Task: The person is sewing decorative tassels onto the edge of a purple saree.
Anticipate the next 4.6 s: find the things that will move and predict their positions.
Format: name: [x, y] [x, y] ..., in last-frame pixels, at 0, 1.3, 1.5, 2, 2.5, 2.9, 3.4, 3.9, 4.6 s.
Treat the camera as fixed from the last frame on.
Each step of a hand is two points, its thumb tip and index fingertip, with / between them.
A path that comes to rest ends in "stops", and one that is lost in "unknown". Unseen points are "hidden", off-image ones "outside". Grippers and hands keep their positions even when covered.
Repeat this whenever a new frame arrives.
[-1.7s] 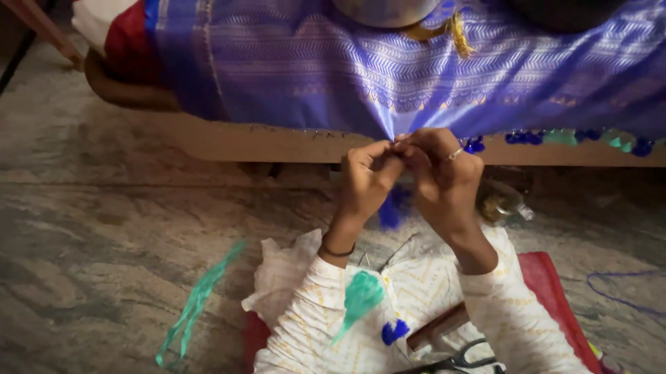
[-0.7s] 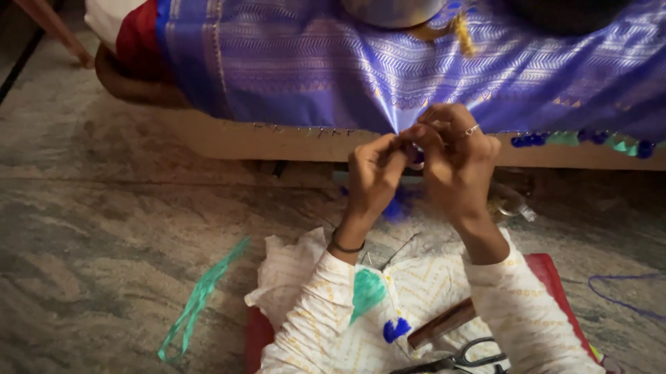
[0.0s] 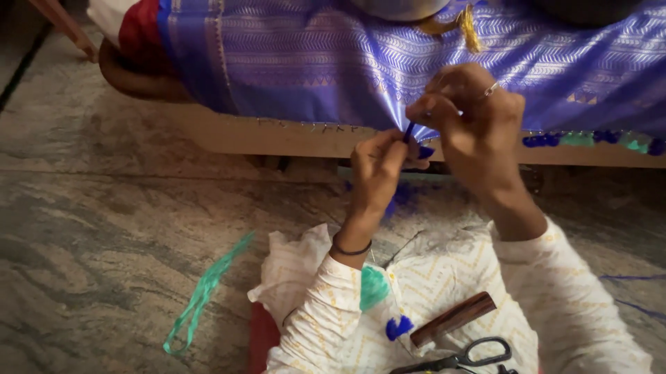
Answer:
blue silk thread bundle: [401, 161] [466, 180] [437, 220] [402, 203] [392, 189] [400, 185] [411, 197] [402, 196] [389, 193]
left hand: [402, 142]/[416, 148] [409, 149]/[414, 129] [414, 151]/[411, 136] [402, 153]/[389, 158] [392, 155]/[384, 143] [398, 141]/[402, 155] [389, 144]/[401, 148] [402, 161]/[410, 156] [383, 152]/[389, 150]
right hand: [434, 93]/[429, 90] [589, 250]/[550, 260] [483, 315]/[470, 312] [408, 214]/[405, 217] [407, 152]/[398, 157] [410, 163]/[400, 165] [427, 189]/[397, 203] [401, 219]/[390, 222] [395, 168]/[386, 171]

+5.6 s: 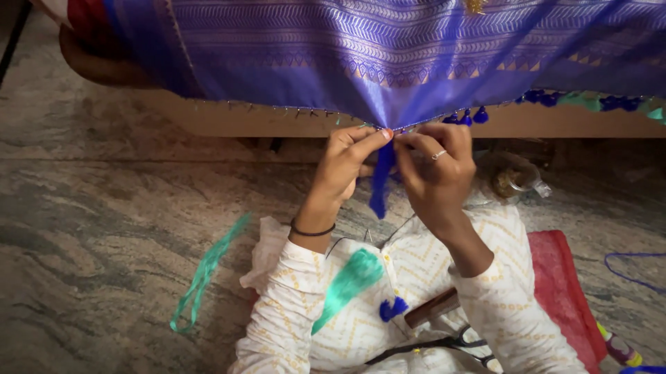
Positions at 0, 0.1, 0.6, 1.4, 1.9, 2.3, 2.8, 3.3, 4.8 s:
blue silk thread bundle: [382, 177] [383, 175] [380, 182] [370, 156] [375, 161] [378, 159] [377, 154] [374, 178] [378, 141]
brown comb: [433, 308] [433, 308] [433, 308] [437, 312] [418, 156] [414, 158] [415, 146] [442, 253] [423, 275]
left hand: [385, 133]/[394, 138] [386, 133]/[393, 139] [386, 149]/[388, 147] [372, 125]/[378, 129] [377, 126]/[384, 129] [379, 124]/[387, 128] [382, 129]/[382, 129] [381, 140]/[391, 139] [378, 139]/[382, 139]
right hand: [399, 142]/[405, 133] [396, 147]/[402, 138] [389, 130]/[383, 136] [444, 304]/[428, 305] [420, 164]/[399, 142] [434, 172]/[418, 150] [425, 143]/[410, 135] [423, 229]/[416, 219] [454, 19]/[455, 10]

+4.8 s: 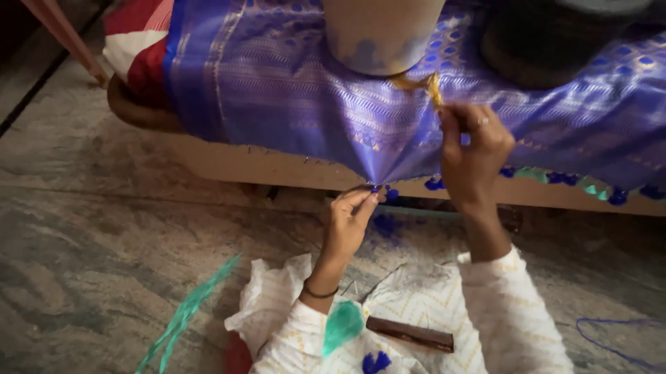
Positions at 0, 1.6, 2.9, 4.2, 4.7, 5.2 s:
blue silk thread bundle: [375, 197] [358, 211] [369, 215] [365, 207] [370, 215] [373, 217]
thin gold thread strand: [438, 104] [466, 159] hidden hidden hidden hidden
left hand: [375, 196]/[378, 196] [362, 191]/[367, 192] [366, 187]/[370, 189] [370, 183]/[374, 184] [377, 187]/[380, 187] [380, 190]/[382, 189]
right hand: [444, 110]/[444, 104] [478, 155]/[477, 148] outside unknown

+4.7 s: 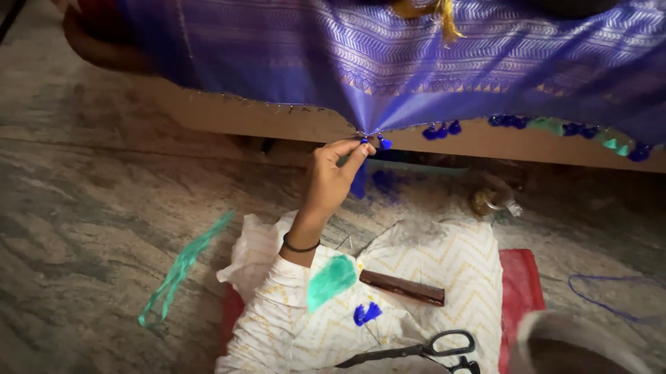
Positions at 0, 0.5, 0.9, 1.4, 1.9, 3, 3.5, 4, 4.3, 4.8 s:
blue silk thread bundle: [359, 178] [361, 180] [364, 178] [371, 153] [367, 156] [367, 177] [366, 182] [366, 187] [359, 180] [366, 182]
thin gold thread strand: hidden hidden [382, 153] [379, 138] [367, 142] [371, 149] [370, 153] [370, 157] [363, 153] [378, 140]
left hand: [366, 148]/[371, 148] [369, 150]/[373, 150] [369, 151]/[379, 152] [373, 154]/[375, 152] [367, 156]/[367, 151] [368, 158]/[374, 158] [375, 158]/[373, 155] [367, 164]/[374, 162] [366, 165]/[363, 153] [369, 153]/[365, 153]

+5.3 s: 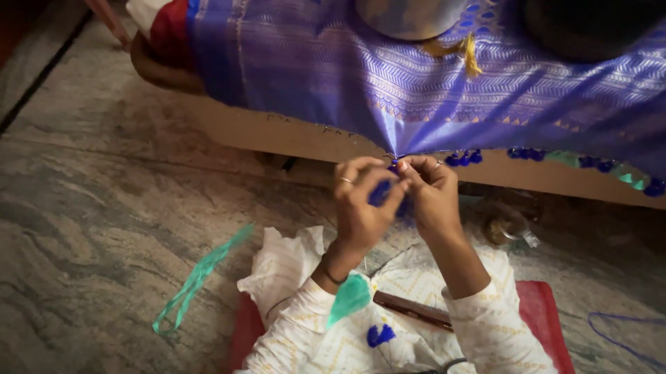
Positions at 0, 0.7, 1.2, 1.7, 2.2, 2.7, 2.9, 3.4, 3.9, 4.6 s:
blue silk thread bundle: [383, 192] [380, 199] [390, 191] [394, 193] [392, 189] [395, 187] [396, 185] [383, 178] [404, 185] [390, 195]
thin gold thread strand: [395, 168] [380, 168] [384, 164] [394, 162] [380, 157] [380, 156] [383, 155] [372, 152] [400, 154] [399, 165]
left hand: [398, 178]/[388, 172] [394, 168]/[393, 164] [392, 163]/[391, 159] [391, 162]/[392, 162] [389, 156]/[388, 153] [393, 152]/[394, 152] [392, 151]/[397, 153] [383, 150]/[384, 152] [390, 152]/[388, 154] [396, 162]/[394, 178]
right hand: [403, 165]/[400, 164] [404, 166]/[410, 163] [406, 170]/[405, 164] [404, 171]/[404, 173] [402, 158]/[401, 150] [404, 163]/[406, 154] [403, 165]/[412, 152] [412, 161]/[413, 155] [426, 158]/[429, 154] [414, 166]/[414, 163]

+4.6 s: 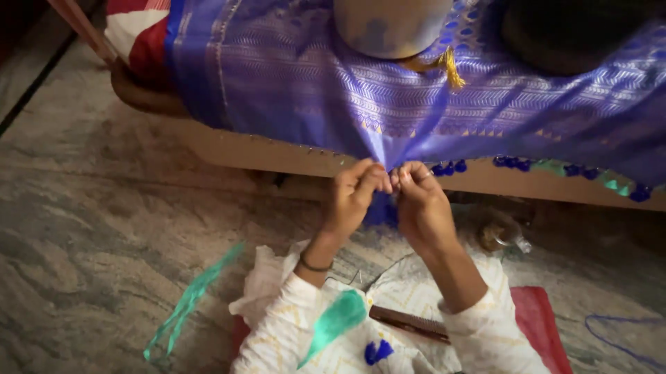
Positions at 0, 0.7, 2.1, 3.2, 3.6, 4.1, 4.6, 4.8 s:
blue silk thread bundle: [382, 206] [375, 181] [368, 208] [374, 173] [369, 213] [370, 203] [364, 216] [372, 204]
black-handled scissors: outside outside [429, 252] [457, 249] [471, 226] [451, 205] stops
left hand: [385, 174]/[385, 189] [370, 161]/[362, 169] [352, 180]/[356, 180] [379, 153]/[376, 147] [378, 175]/[385, 176] [372, 183]/[381, 187] stops
right hand: [404, 175]/[403, 173] outside [457, 291]/[459, 296] [469, 279]/[476, 289] [477, 268]/[489, 245] [468, 249]/[494, 226] [463, 247]/[490, 227] [467, 248]/[488, 228]

